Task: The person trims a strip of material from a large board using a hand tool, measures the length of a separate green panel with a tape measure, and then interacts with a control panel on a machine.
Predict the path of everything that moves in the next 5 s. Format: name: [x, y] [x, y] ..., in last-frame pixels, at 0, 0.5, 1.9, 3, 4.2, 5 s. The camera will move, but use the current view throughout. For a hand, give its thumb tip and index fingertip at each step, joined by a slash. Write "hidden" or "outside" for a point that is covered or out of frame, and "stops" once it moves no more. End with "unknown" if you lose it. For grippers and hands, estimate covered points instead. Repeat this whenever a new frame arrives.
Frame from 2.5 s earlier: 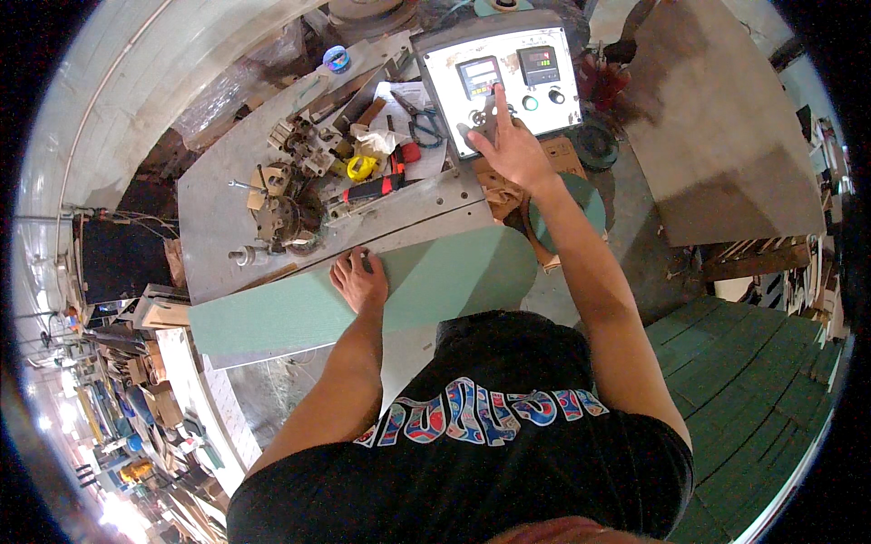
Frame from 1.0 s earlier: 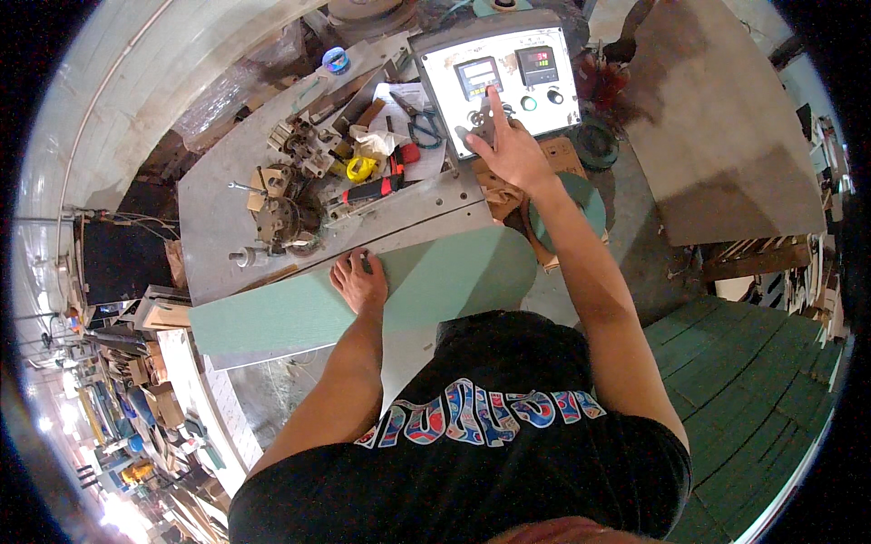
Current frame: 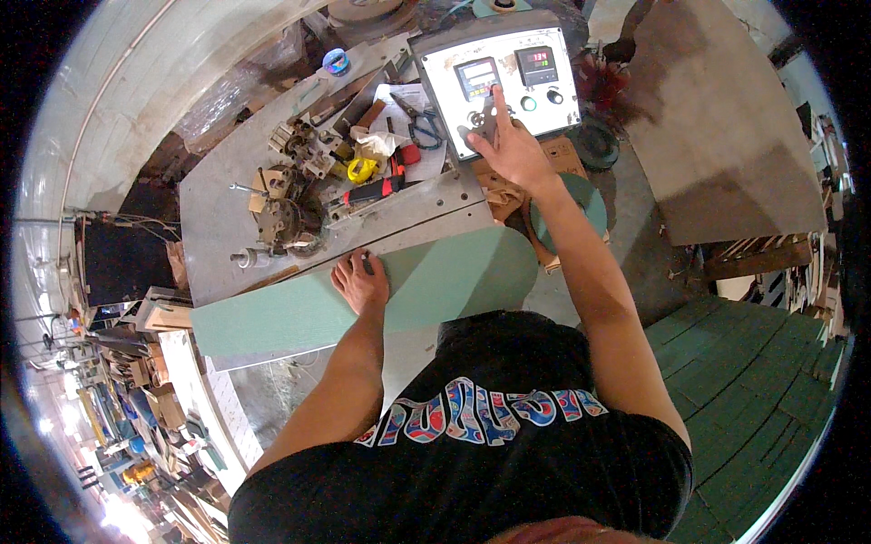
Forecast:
right hand: [472, 136]/[505, 87] [473, 137]/[504, 87] [471, 142]/[491, 90] [473, 136]/[504, 88] [472, 142]/[482, 95] [472, 142]/[487, 96]

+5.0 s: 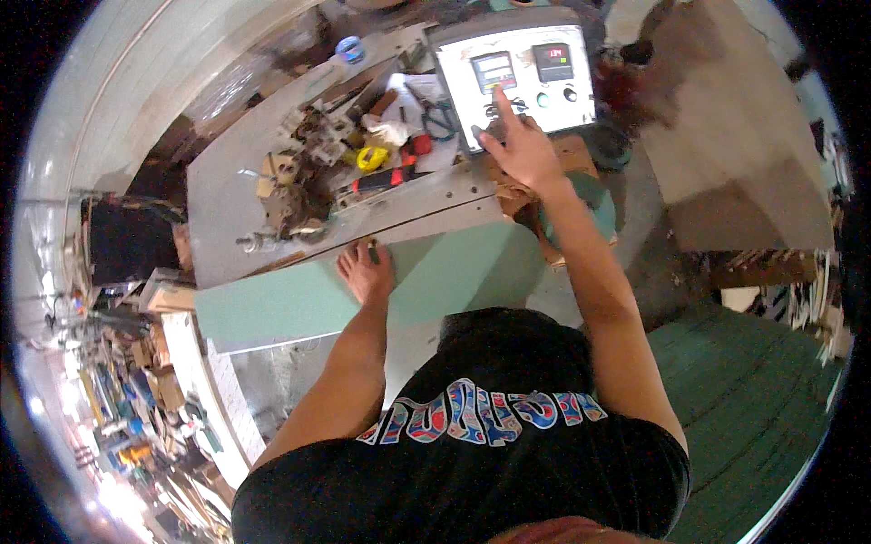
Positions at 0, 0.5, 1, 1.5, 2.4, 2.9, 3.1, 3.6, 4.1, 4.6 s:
long green panel: [403, 277] [403, 277] [403, 277] [403, 277] [323, 297] [314, 291] [308, 291] [326, 296] [365, 294] [424, 292]
left hand: [382, 247]/[371, 239] [380, 247]/[369, 247] [370, 306]/[363, 306] [303, 372]/[294, 378] [322, 311]/[297, 294] [254, 294]/[232, 290] [232, 294]/[214, 296] [218, 293]/[203, 295] [250, 290]/[231, 284] [286, 271]/[274, 261]
right hand: [488, 137]/[506, 91] [446, 236]/[443, 222] [397, 251]/[392, 230] [394, 247]/[392, 222] [384, 273]/[385, 250] [405, 267]/[411, 241] [417, 281]/[431, 256] [442, 315]/[438, 312] [482, 320]/[472, 314] [535, 319]/[534, 308]

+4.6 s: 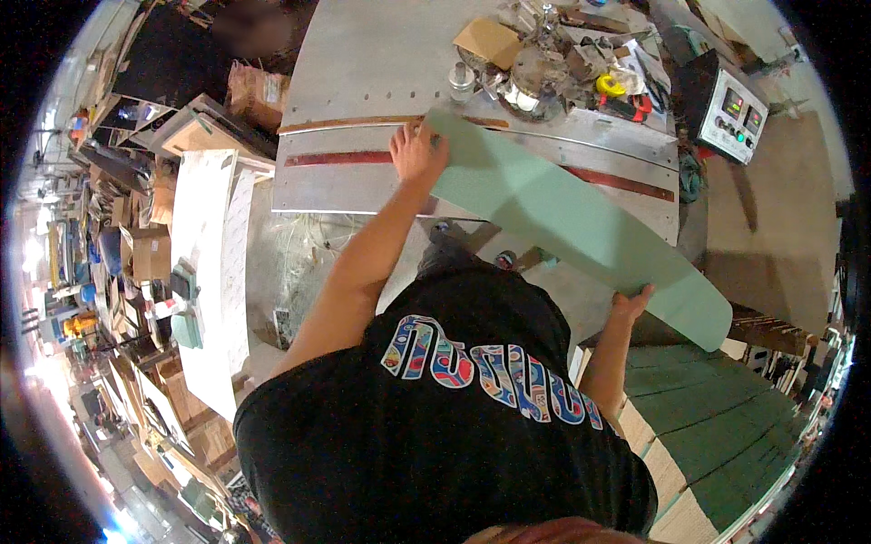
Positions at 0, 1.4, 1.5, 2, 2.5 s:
long green panel: [574, 223] [573, 235] [569, 231] [599, 230] [599, 227]
left hand: [445, 139]/[430, 123] [304, 82]/[286, 81] [343, 102]/[322, 92] [483, 164]/[461, 135] [486, 162]/[462, 135]

